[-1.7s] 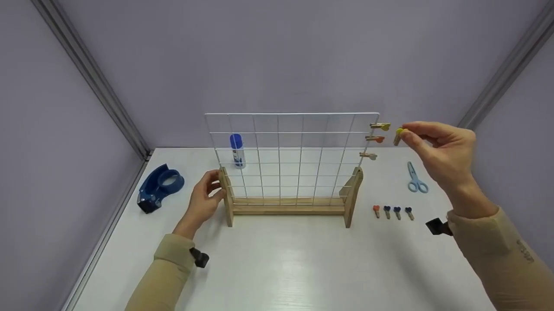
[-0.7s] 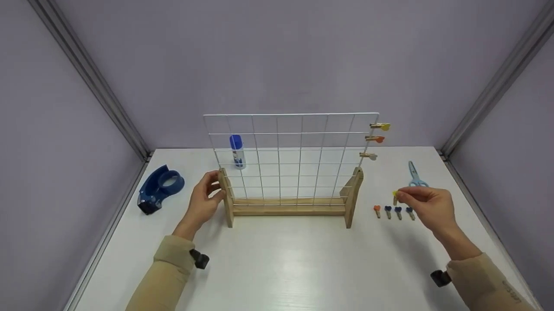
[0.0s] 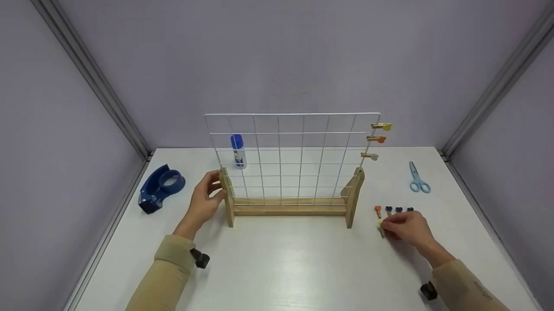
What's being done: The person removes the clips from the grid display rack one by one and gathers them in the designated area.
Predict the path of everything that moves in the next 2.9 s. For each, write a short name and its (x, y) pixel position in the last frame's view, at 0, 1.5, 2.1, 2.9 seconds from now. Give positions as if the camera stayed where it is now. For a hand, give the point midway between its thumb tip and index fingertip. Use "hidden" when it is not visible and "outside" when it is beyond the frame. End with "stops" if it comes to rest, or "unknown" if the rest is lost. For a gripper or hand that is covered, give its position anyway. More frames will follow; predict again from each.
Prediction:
right hand: (381, 222) (390, 203) (397, 155) (387, 127)

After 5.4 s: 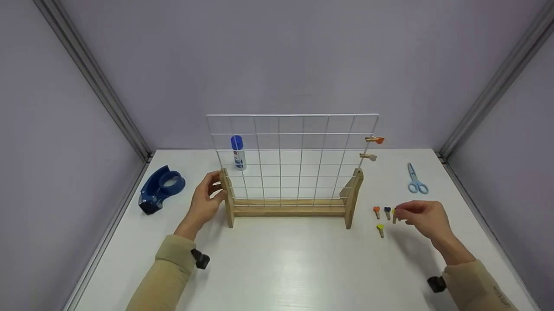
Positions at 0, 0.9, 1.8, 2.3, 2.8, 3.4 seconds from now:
wooden clip with yellow heart: (395, 216) (394, 234) (395, 233) (394, 232) (394, 232) hidden
right hand: (395, 207) (394, 224) (392, 223) (399, 196) (390, 158) (380, 140)

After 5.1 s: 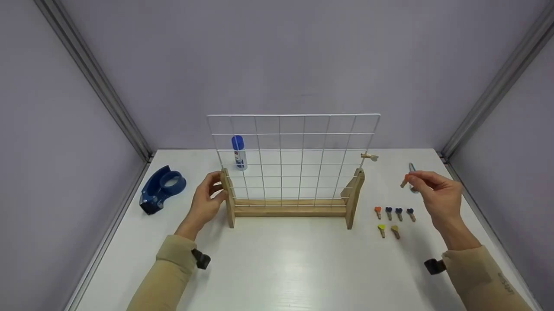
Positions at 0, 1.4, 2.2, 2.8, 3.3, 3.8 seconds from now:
wooden clip with orange heart: (405, 181) (407, 233) (406, 232) (406, 232) hidden hidden
right hand: (408, 176) (406, 225) (407, 216) (384, 178) (376, 157) (376, 155)

